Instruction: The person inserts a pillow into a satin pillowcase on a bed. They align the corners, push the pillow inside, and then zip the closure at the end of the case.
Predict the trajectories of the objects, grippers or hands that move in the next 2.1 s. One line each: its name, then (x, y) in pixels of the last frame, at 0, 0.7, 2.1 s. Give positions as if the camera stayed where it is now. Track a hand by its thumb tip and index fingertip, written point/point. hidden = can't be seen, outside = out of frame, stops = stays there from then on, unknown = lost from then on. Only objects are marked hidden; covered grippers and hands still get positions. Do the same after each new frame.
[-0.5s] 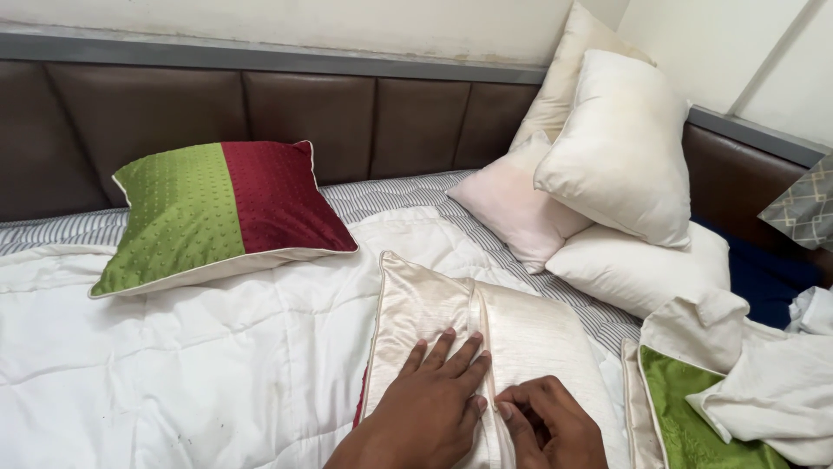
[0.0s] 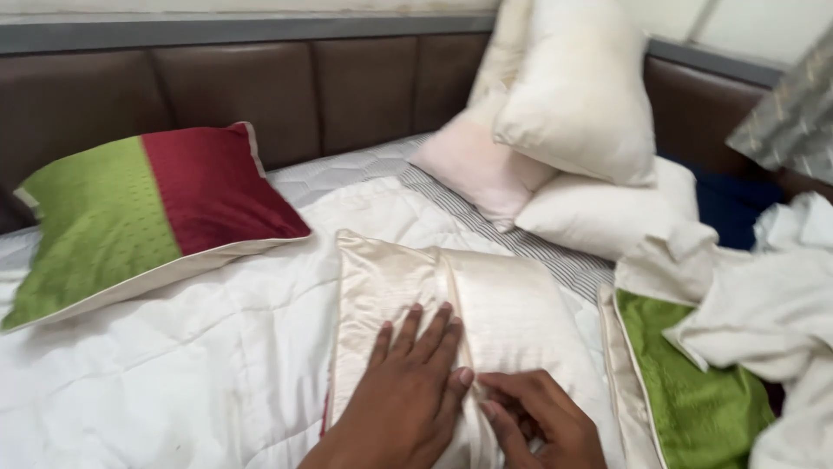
cream satin pillowcase with pillow inside: (458, 354) (477, 357) (473, 357)
left hand: (461, 375)/(451, 323) (447, 420)/(476, 341) (468, 392)/(472, 338)
right hand: (488, 405)/(485, 374) (488, 387)/(484, 374) (498, 433)/(493, 405)

